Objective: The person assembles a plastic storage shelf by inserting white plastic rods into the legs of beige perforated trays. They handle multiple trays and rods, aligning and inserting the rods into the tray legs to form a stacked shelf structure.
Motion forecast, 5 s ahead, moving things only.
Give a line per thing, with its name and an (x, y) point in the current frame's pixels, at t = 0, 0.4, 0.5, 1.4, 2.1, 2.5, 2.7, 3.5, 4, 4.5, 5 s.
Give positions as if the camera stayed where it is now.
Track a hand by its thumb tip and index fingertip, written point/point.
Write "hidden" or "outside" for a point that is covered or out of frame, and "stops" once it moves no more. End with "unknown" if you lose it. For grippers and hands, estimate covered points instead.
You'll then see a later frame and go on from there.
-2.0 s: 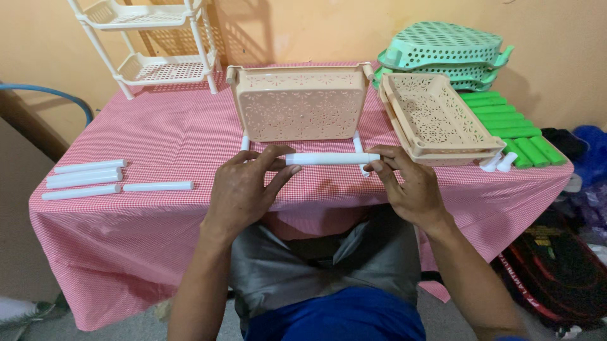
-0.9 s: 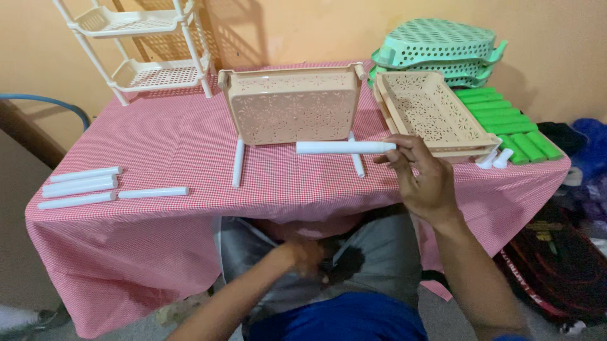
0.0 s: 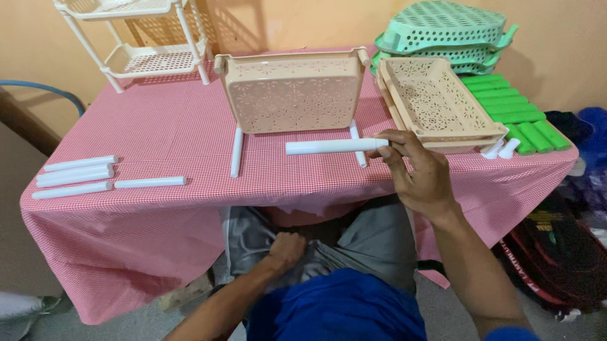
white plastic rod: (337, 146) (337, 146) (336, 147) (340, 140) (325, 149) (326, 149) (327, 149) (322, 150) (316, 157) (337, 169) (345, 159)
left hand: (302, 246)/(298, 248) (303, 246)/(301, 246) (304, 248)/(300, 250) (279, 196)/(266, 183) (287, 163)/(282, 142) (288, 163)/(279, 142) (288, 163)/(280, 143) (286, 157)/(276, 136) (326, 176)/(321, 156) (320, 185)/(325, 160) (297, 168)/(291, 150)
right hand: (380, 149)/(381, 135) (379, 150)/(381, 135) (379, 149)/(380, 135) (382, 142)/(383, 129) (368, 154)/(374, 137) (371, 153)/(374, 140) (367, 155)/(374, 139) (362, 161)/(364, 148) (341, 187)/(342, 172) (355, 178)/(359, 159) (372, 162)/(375, 147)

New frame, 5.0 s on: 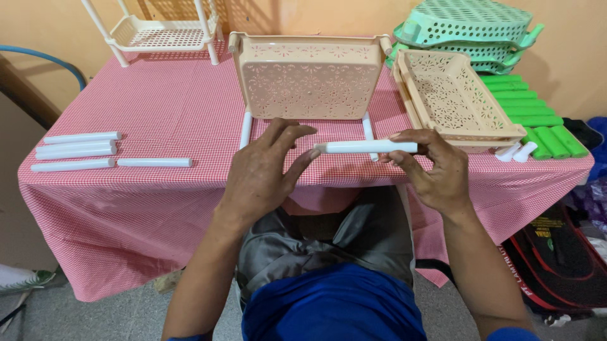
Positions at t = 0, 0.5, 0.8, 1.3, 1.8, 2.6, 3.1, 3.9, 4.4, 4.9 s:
white plastic rod: (366, 147) (355, 145) (352, 141) (348, 139) (348, 146) (361, 163) (350, 152) (343, 141) (337, 144) (360, 151)
left hand: (317, 153)/(310, 134) (312, 148)/(308, 136) (310, 148)/(306, 132) (308, 148)/(307, 127) (327, 161)/(325, 138) (344, 179)/(353, 153) (328, 167)/(315, 146) (315, 152)/(297, 129) (320, 153)/(307, 127) (351, 172)/(355, 134)
right hand: (392, 152)/(397, 137) (379, 159)/(388, 138) (384, 153)/(391, 133) (382, 153)/(386, 133) (372, 159)/(375, 138) (378, 167)/(387, 145) (400, 150)/(402, 140) (386, 152)/(392, 137) (371, 156)/(376, 141) (350, 187)/(351, 163)

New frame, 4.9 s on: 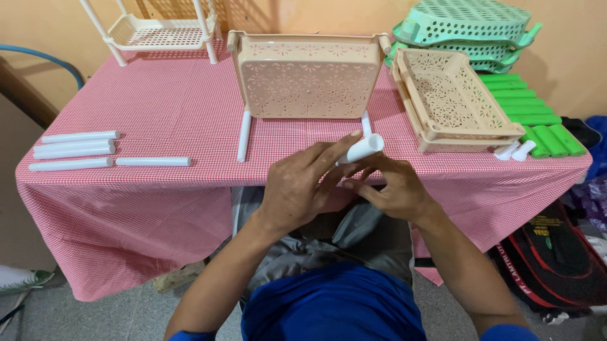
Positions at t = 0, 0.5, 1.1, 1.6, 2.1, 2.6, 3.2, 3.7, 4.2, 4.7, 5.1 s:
white plastic rod: (358, 151) (351, 154) (361, 136) (351, 134) (207, 129) (146, 145) (156, 150) stops
left hand: (350, 172)/(354, 133) (337, 164)/(355, 141) (307, 137)/(303, 124) (304, 136)/(304, 119) (159, 129)/(162, 114) (118, 152)/(122, 143) (127, 156)/(132, 149) (149, 134)/(147, 116) (280, 134)/(271, 96) (362, 143)/(360, 109) (330, 97)/(314, 54)
right hand: (349, 187)/(350, 163) (379, 167)/(385, 149) (407, 151)/(411, 131) (391, 153)/(397, 135) (251, 148)/(245, 123) (186, 148)/(186, 140) (189, 157)/(188, 141) (190, 131)/(184, 102) (291, 128)/(292, 93) (360, 138)/(378, 105) (362, 128)/(382, 101)

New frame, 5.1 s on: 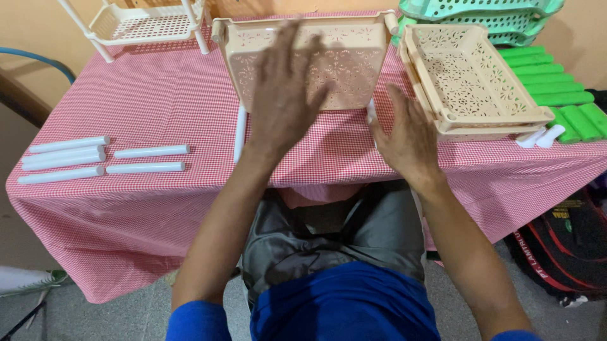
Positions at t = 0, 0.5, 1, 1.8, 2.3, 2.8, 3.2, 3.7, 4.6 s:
beige perforated tray: (306, 64) (306, 64) (319, 56) (373, 4) (327, 69) (320, 68) (319, 62) (317, 62) (317, 75)
white plastic rod: (240, 133) (243, 114) (247, 95) outside (433, 90) (422, 80) (415, 57) (418, 54) (434, 90)
left hand: (334, 88)/(315, 39) (283, 78)/(207, 37) (280, 88)/(226, 62) (327, 71)/(293, 7) (310, 80)/(337, 42) (321, 62)/(337, 38) (383, 61)/(388, 13) (387, 51)/(391, 6) (362, 86)/(365, 40)
right hand: (370, 120)/(393, 88) (317, 85)/(332, 15) (323, 60)/(335, 2) (384, 62)/(394, 53) (420, 105)/(487, 66) (408, 90)/(413, 67) (403, 63)/(417, 33) (419, 54)/(417, 38) (432, 99)/(437, 69)

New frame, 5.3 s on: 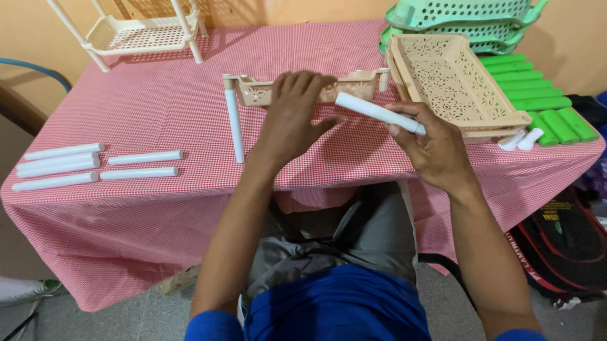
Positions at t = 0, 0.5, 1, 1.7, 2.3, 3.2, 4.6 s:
white plastic rod: (380, 114) (334, 145) (334, 136) (339, 128) stops
left hand: (341, 127)/(333, 82) (295, 157)/(290, 137) (284, 145)/(278, 129) (291, 144)/(281, 127) (292, 144)/(282, 128) (299, 150)/(289, 129) (296, 145)/(289, 128)
right hand: (391, 129)/(391, 111) (355, 156)/(350, 134) (389, 136)/(385, 123) (392, 132)/(389, 115) (392, 134)/(386, 117) (390, 138)/(386, 120) (391, 136)/(394, 121)

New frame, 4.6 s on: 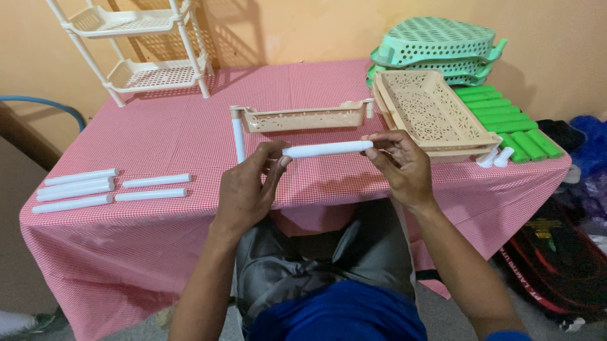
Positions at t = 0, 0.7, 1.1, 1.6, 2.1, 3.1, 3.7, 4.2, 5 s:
white plastic rod: (328, 149) (329, 148) (329, 146) (327, 148) (321, 152) (327, 150) (328, 151) (328, 153) (333, 167)
left hand: (289, 161)/(283, 147) (289, 160)/(282, 144) (289, 160)/(283, 146) (289, 162)/(286, 147) (298, 167)/(290, 150) (327, 188)/(328, 145) (328, 184)/(317, 137) (327, 184)/(316, 141) (331, 190)/(322, 152)
right hand: (372, 152)/(373, 140) (372, 151)/(374, 140) (370, 153)/(373, 141) (369, 153)/(370, 141) (361, 158)/(360, 148) (339, 178)/(337, 144) (336, 179)/(336, 143) (335, 182)/(338, 145) (337, 182)/(341, 154)

